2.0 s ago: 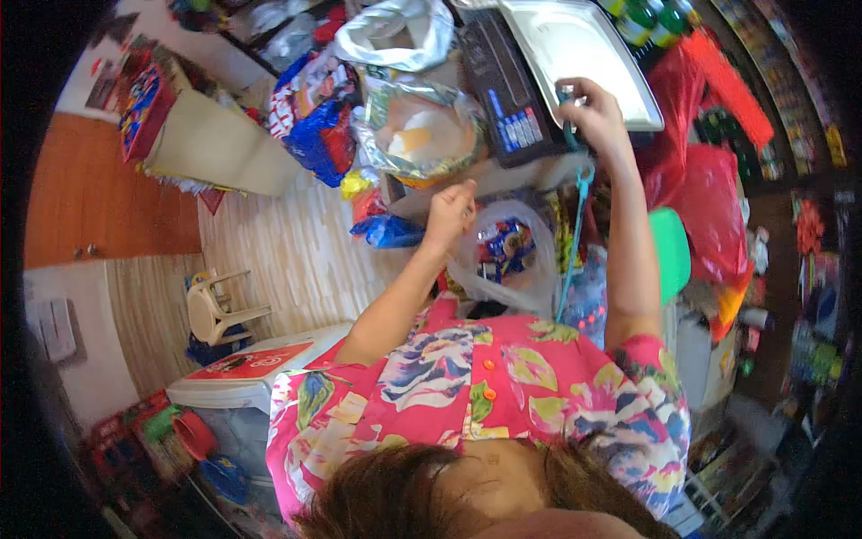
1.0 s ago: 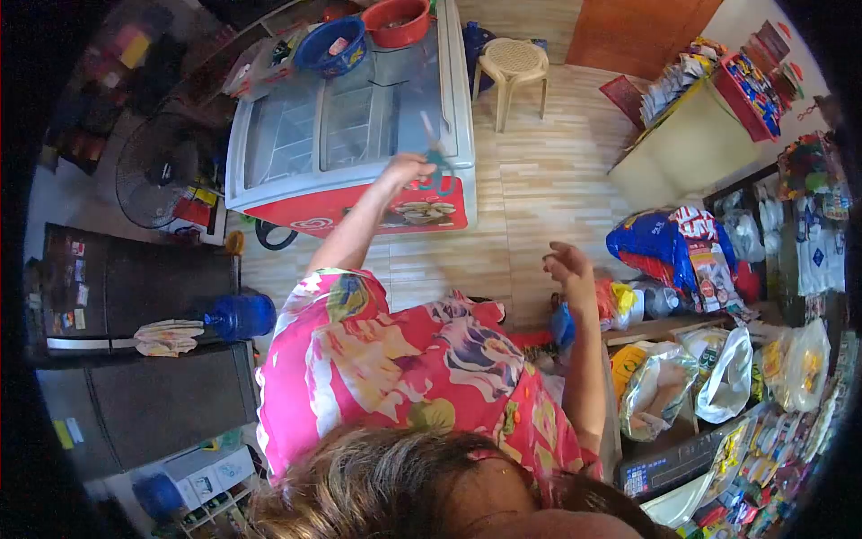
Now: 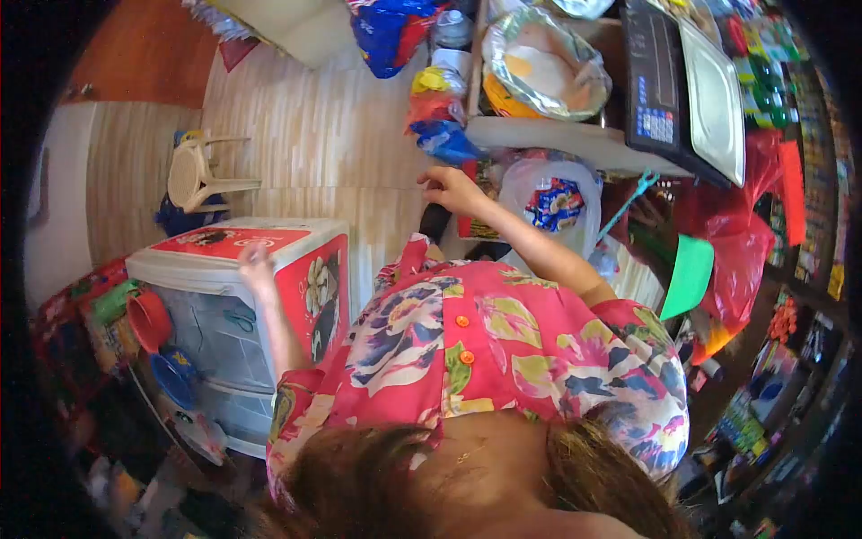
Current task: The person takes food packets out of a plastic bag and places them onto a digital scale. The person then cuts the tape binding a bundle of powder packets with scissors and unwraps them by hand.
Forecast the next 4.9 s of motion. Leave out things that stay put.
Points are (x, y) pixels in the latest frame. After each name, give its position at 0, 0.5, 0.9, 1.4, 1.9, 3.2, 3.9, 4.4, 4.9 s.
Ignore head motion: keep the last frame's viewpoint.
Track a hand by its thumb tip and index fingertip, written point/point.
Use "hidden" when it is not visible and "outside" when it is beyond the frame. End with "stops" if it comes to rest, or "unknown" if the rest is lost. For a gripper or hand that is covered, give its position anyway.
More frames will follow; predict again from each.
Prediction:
small red and white wrapper: (252, 251) (303, 255) (220, 329) (231, 316) (247, 300) hidden hidden hidden hidden
translucent white plastic bag of groceries: (550, 206) (550, 206) (550, 206) (550, 206) (585, 161) (567, 144) (583, 162) stops
red noodle packet: hidden hidden hidden hidden hidden (546, 158) outside outside outside
left hand: (261, 242)/(258, 244) (285, 216)/(296, 217) (217, 314)/(224, 317) (223, 314)/(216, 340) (532, 183)/(545, 178) (540, 147)/(551, 136) outside outside outside
right hand: (424, 197)/(420, 184) (486, 205)/(480, 191) (426, 196)/(418, 187) (501, 182)/(494, 169) (566, 186)/(569, 163) (580, 175)/(583, 160) unknown

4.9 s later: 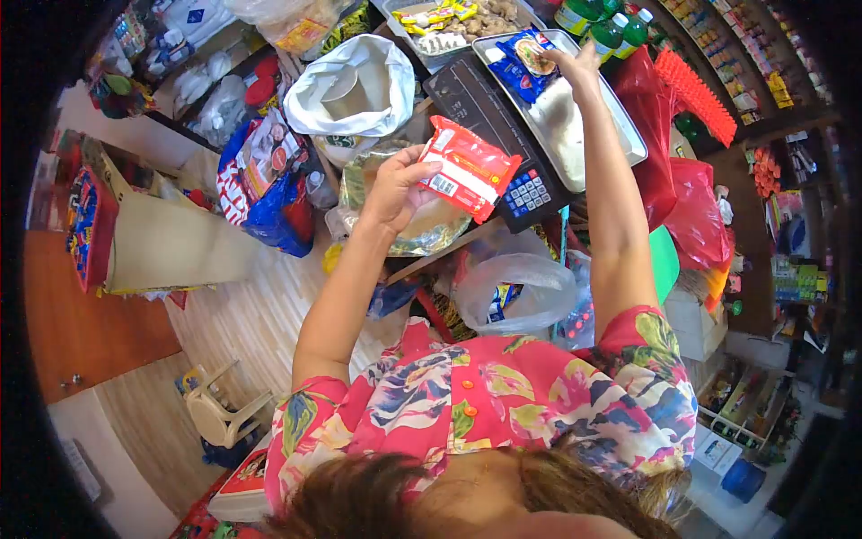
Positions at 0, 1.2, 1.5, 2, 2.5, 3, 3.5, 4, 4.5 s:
translucent white plastic bag of groceries: (513, 292) (513, 292) (510, 288) (505, 272) (508, 284) (497, 284) (512, 277) stops
blue noodle packet: (525, 65) hidden hidden hidden hidden hidden (516, 54) (516, 54) (538, 42)
red noodle packet: (467, 168) hidden hidden hidden hidden hidden (558, 98) stops
blue noodle packet: hidden hidden hidden hidden hidden hidden (521, 291) (616, 145) (599, 48)
left hand: (438, 163)/(441, 149) (521, 126)/(536, 106) (505, 315)/(510, 311) (470, 266)/(471, 259) (485, 281)/(482, 276) (495, 267)/(493, 257) (524, 293)/(514, 246) (619, 156)/(604, 103) (538, 67)/(541, 27)
right hand: (546, 52)/(580, 46) (591, 106)/(612, 98) (545, 280)/(539, 281) (526, 239)/(527, 240) (522, 265)/(525, 262) (499, 272)/(505, 266) (529, 299)/(528, 263) (631, 136)/(632, 123) (609, 44)/(629, 53)

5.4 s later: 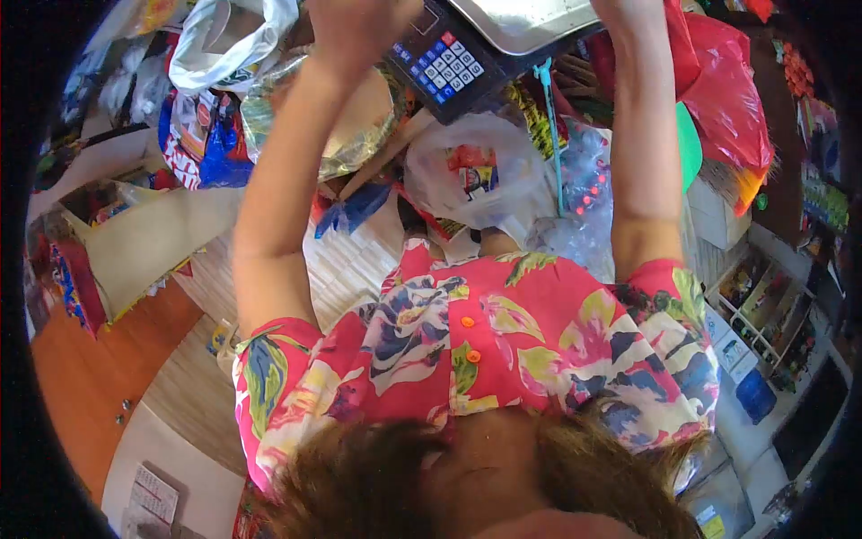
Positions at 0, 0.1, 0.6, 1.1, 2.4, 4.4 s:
translucent white plastic bag of groceries: (474, 168) (474, 168) (485, 157) (485, 146) (492, 149) (492, 149)
left hand: (424, 15)/outside (458, 110)/(457, 99) (450, 148)/(460, 134) (471, 161)/(482, 146) (498, 192)/(486, 144) outside
right hand: outside (537, 58)/(525, 56) (496, 123)/(503, 127) (486, 123)/(480, 119) (522, 169)/(517, 143) (513, 20)/(506, 10)

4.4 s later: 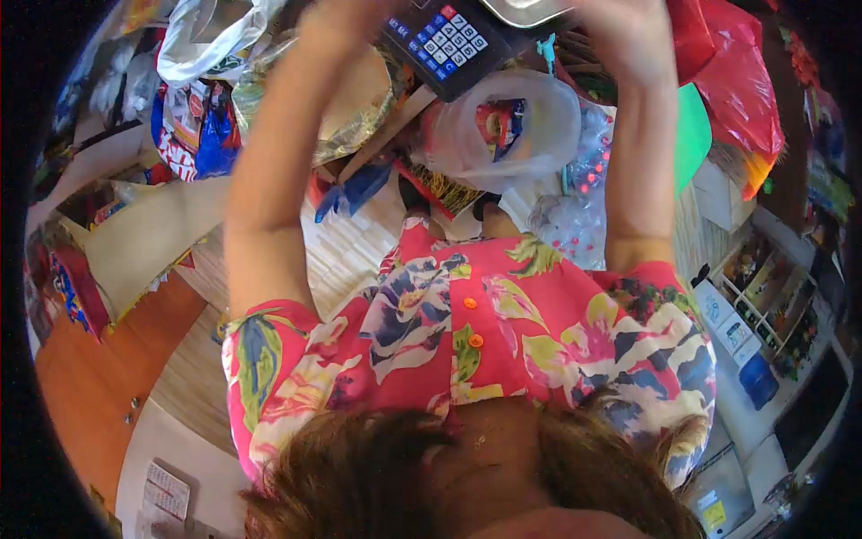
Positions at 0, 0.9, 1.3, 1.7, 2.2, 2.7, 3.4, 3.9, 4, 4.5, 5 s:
translucent white plastic bag of groceries: (504, 129) (487, 145) (487, 144) (485, 151) (485, 149) (472, 162) (493, 151) stops
blue noodle packet: hidden hidden hidden hidden hidden (497, 167) (537, 217) (566, 5) hidden outside hidden
blue noodle packets: hidden hidden (481, 170) (480, 181) (485, 178) (455, 198) (444, 197) (305, 72) (261, 75) (275, 25) outside
left hand: outside (464, 206)/(463, 205) (475, 185)/(472, 178) (470, 192)/(472, 167) (476, 187)/(472, 174) (455, 201)/(453, 185) (420, 207)/(426, 178) (250, 130)/(270, 57) (197, 127)/(224, 60) (185, 69)/(240, 14) unknown
right hand: outside (511, 130)/(501, 123) (497, 170)/(490, 169) (492, 178)/(488, 173) (499, 173)/(495, 166) (503, 147)/(509, 141) (532, 188)/(522, 179) outside unknown

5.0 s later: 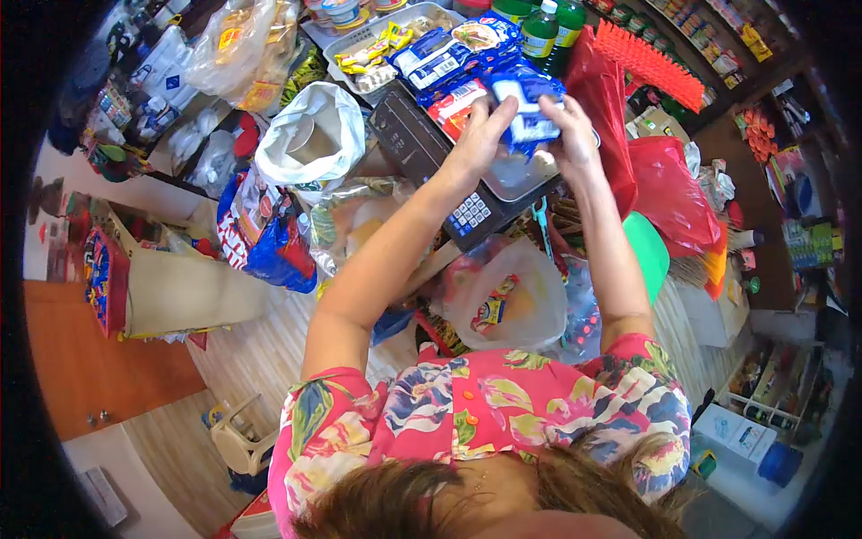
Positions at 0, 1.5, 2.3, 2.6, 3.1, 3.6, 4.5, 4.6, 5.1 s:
translucent white plastic bag of groceries: (504, 296) (504, 296) (476, 293) (476, 297) (489, 283) (480, 288) stops
blue noodle packets: (525, 108) hidden hidden hidden hidden hidden hidden hidden (513, 77)
red noodle packet: hidden hidden hidden hidden hidden hidden (507, 296) (517, 295) (551, 156)
red noodle packet: hidden hidden hidden hidden hidden hidden (474, 309) (467, 316) (439, 287)
left hand: (511, 100)/(503, 95) (480, 196)/(484, 180) (448, 308)/(445, 306) (450, 310)/(447, 308) (475, 294)/(471, 286) (463, 276)/(462, 271) (469, 320)/(464, 291) (472, 320)/(451, 280) (428, 283)/(433, 251)
right hand: (543, 99)/(539, 91) (565, 101)/(566, 88) (483, 280)/(482, 275) (490, 294)/(488, 278) (501, 246)/(501, 239) (502, 280)/(503, 274) (515, 299)/(513, 284) (532, 291)/(525, 279) (569, 158)/(562, 141)

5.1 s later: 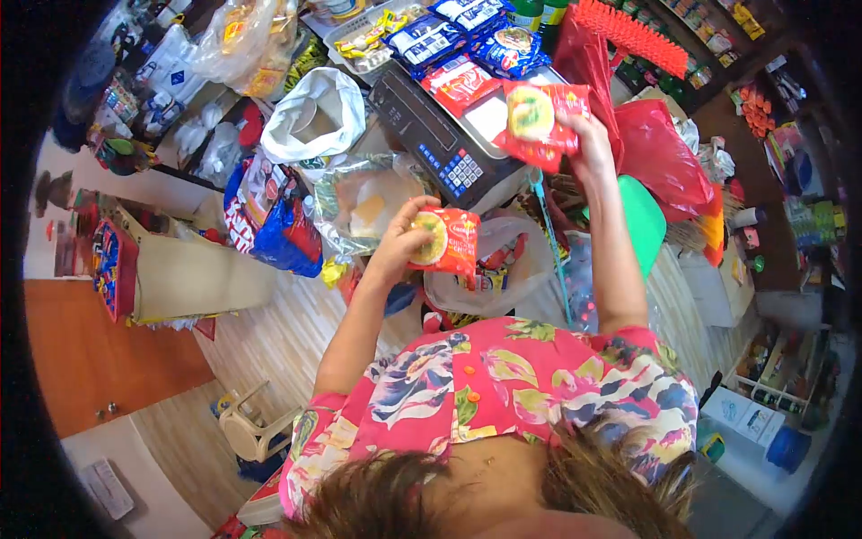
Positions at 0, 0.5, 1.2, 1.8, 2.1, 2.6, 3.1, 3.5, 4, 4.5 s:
red noodle packet: (545, 116) (556, 87) (452, 83) hidden hidden hidden hidden hidden hidden hidden
red noodle packet: (528, 151) (494, 117) (494, 117) (511, 109) hidden hidden hidden hidden hidden (489, 108)
red noodle packet: (443, 240) (427, 198) (400, 154) (458, 84) hidden hidden hidden hidden hidden (455, 54)
red noodle packet: hidden hidden hidden hidden hidden hidden hidden hidden (510, 207) (568, 209)
left hand: (432, 235)/(437, 206) (422, 207)/(417, 169) (410, 163)/(385, 136) (466, 110)/(477, 89) unknown
right hand: (562, 116)/(555, 103) (571, 80)/(566, 75) (456, 67)/(482, 34) (523, 96)/(522, 85) unknown

